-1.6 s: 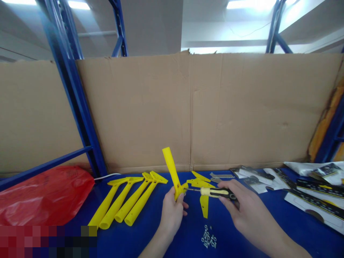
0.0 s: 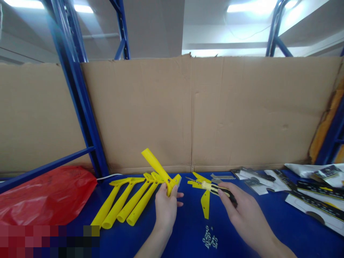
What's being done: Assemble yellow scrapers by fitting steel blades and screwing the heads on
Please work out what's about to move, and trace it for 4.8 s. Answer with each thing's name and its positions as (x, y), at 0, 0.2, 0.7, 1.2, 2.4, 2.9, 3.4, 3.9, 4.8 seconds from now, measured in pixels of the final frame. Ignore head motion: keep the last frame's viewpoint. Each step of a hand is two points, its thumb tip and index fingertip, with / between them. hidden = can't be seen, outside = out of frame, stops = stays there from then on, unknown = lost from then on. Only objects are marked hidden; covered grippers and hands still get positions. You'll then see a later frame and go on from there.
cream and black screwdriver: (211, 187) (206, 192) (204, 204) (205, 204) (204, 189) stops
assembled yellow scraper: (160, 169) (165, 165) (182, 166) (197, 169) (263, 195) (278, 202) (284, 207) stops
yellow scraper handle: (145, 199) (145, 199) (145, 199) (145, 199) (145, 199) (139, 207) (140, 216) (172, 187) (182, 222)
steel blade: hidden hidden hidden hidden hidden hidden hidden (228, 187) (230, 178)
left hand: (179, 184)/(176, 184) (180, 183)/(178, 182) (186, 183)/(182, 185) (189, 185)/(188, 186) (176, 187)/(178, 188) (163, 188)/(161, 184) (155, 195)/(159, 183) (171, 185)/(173, 182) (189, 188)/(188, 193)
right hand: (220, 189)/(216, 187) (215, 193)/(212, 193) (212, 211)/(208, 207) (216, 194)/(215, 177) (254, 185)/(247, 182) (268, 190)/(262, 184) (235, 187)/(231, 181) (236, 189)/(228, 184) (238, 181)/(236, 186)

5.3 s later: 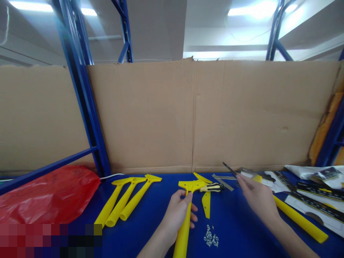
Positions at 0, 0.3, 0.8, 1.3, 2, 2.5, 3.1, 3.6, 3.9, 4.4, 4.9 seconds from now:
yellow scraper handle: (185, 222) (185, 222) (186, 221) (188, 220) (195, 222) (201, 225) (207, 228) (208, 227) (208, 225) (208, 225) (215, 223)
steel blade: (231, 170) (239, 172) (225, 177) (215, 178) (208, 185) (204, 190) (202, 192) (201, 193) (195, 187) (195, 187) (199, 181)
left hand: (192, 190)/(190, 193) (191, 191)/(191, 194) (195, 190)/(193, 193) (190, 188)/(194, 192) (196, 195)/(201, 194) (202, 199)/(205, 197) (205, 193)/(207, 200) (194, 187)/(196, 194) (187, 185)/(189, 189) (187, 185)/(190, 190) (184, 181)/(189, 190)
right hand: (239, 177)/(236, 176) (241, 176)/(237, 169) (232, 181)/(228, 173) (222, 181)/(222, 191) (217, 184)/(219, 198) (211, 188)/(213, 201) (209, 191)/(210, 198) (209, 189)/(209, 198) (199, 209)/(205, 220) (199, 210)/(204, 216) (203, 201)/(208, 211)

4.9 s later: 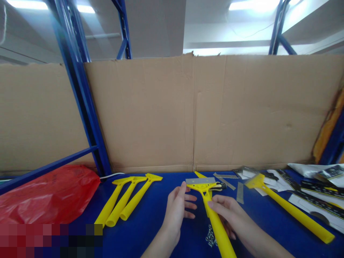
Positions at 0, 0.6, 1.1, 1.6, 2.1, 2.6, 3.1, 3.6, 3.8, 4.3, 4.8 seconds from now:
yellow scraper handle: (217, 223) (221, 219) (220, 219) (220, 219) (220, 219) (218, 222) (214, 225) (214, 225) (213, 225) (214, 225) (207, 225)
steel blade: (200, 181) (206, 176) (206, 176) (205, 176) (205, 176) (202, 180) (205, 185) (197, 184) (196, 184) (196, 183) (200, 183)
yellow scraper head plate: (206, 207) (207, 202) (199, 202) (197, 208) (185, 201) (177, 175) (196, 185) (197, 189) (197, 189) (197, 188) (201, 188)
left hand: (185, 180)/(190, 189) (204, 217)/(217, 216) (193, 205)/(198, 202) (196, 210)/(199, 200) (184, 190)/(183, 192) (177, 174)/(174, 175) (191, 180)/(189, 180) (193, 186)/(191, 185) (192, 186)/(189, 181) (196, 187)/(185, 180) (200, 185)/(205, 204)
right hand: (204, 200)/(210, 211) (210, 194)/(214, 204) (209, 194)/(213, 205) (209, 195)/(214, 206) (208, 194)/(213, 205) (205, 198)/(212, 208) (201, 206)/(208, 214) (203, 208)/(207, 214) (202, 208)/(207, 216) (200, 203)/(208, 211) (199, 210)/(204, 216)

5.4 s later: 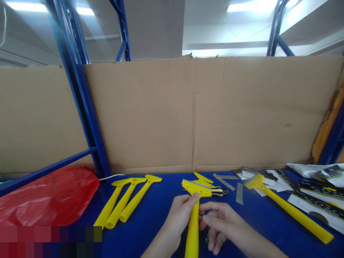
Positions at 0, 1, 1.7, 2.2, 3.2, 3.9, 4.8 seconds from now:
yellow scraper handle: (193, 226) (187, 223) (194, 231) (194, 230) (198, 233) stops
steel blade: (197, 184) (193, 183) (206, 191) (207, 191) (208, 194) stops
yellow scraper head plate: (197, 189) (192, 188) (204, 197) (204, 197) (211, 206) (214, 211) (212, 210)
left hand: (201, 188)/(200, 205) (193, 182)/(194, 198) (208, 195)/(206, 210) (207, 196)/(207, 210) (207, 194)/(209, 216) (211, 198)/(210, 224) (210, 199)/(209, 221)
right hand: (201, 214)/(197, 210) (206, 204)/(205, 208) (206, 198)/(201, 189) (207, 201)/(202, 189) (208, 194)/(202, 194) (209, 198)/(209, 207) (209, 196)/(209, 209)

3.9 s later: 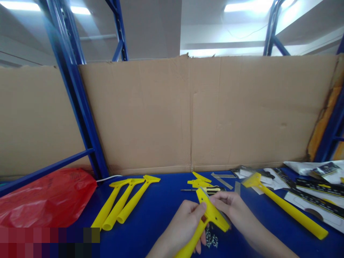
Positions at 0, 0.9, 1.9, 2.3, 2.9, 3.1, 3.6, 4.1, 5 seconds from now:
yellow scraper handle: (197, 234) (196, 234) (196, 234) (193, 231) (180, 227) (182, 228) (183, 229) (184, 230) (204, 243)
steel blade: (207, 196) (207, 196) (207, 196) (204, 193) (194, 188) (198, 190) (199, 191) (200, 194) (215, 209)
yellow scraper head plate: (212, 210) (210, 210) (210, 208) (204, 201) (193, 193) (196, 196) (197, 196) (198, 198) (217, 220)
left hand: (209, 198)/(208, 223) (207, 198)/(207, 221) (209, 198)/(207, 222) (204, 192)/(205, 212) (190, 186)/(193, 203) (190, 191)/(196, 206) (192, 191)/(197, 207) (192, 193)/(198, 210) (215, 206)/(213, 230)
right hand: (207, 198)/(207, 207) (206, 196)/(207, 208) (207, 195)/(206, 207) (204, 196)/(200, 198) (209, 224)/(204, 228) (213, 228)/(205, 229) (216, 228)/(212, 230) (216, 227)/(214, 228) (208, 203)/(211, 207)

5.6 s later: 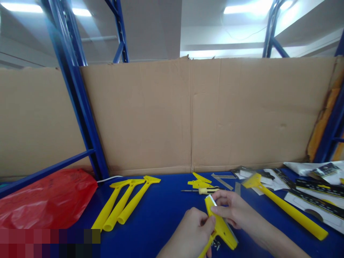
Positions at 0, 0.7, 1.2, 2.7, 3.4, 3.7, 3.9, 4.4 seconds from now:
yellow scraper handle: (207, 244) (200, 234) (203, 220) (202, 217) (197, 229) (194, 229) (192, 230) (184, 228)
steel blade: (221, 217) (209, 197) (210, 195) hidden hidden hidden (206, 193) (211, 193)
yellow scraper head plate: (220, 224) (211, 208) (210, 201) (207, 197) (206, 200) (205, 200) (205, 195) (210, 202)
left hand: (218, 214)/(215, 237) (207, 199)/(209, 217) (213, 218)/(197, 185) (198, 216)/(202, 191) (207, 210)/(191, 183) (203, 205)/(188, 187) (201, 204)/(188, 188) (189, 199)/(180, 187)
right hand: (209, 207)/(211, 202) (206, 198)/(208, 207) (206, 196)/(209, 203) (205, 192)/(201, 188) (205, 195)/(201, 190) (205, 198)/(202, 199) (208, 196)/(209, 200) (215, 193)/(215, 199)

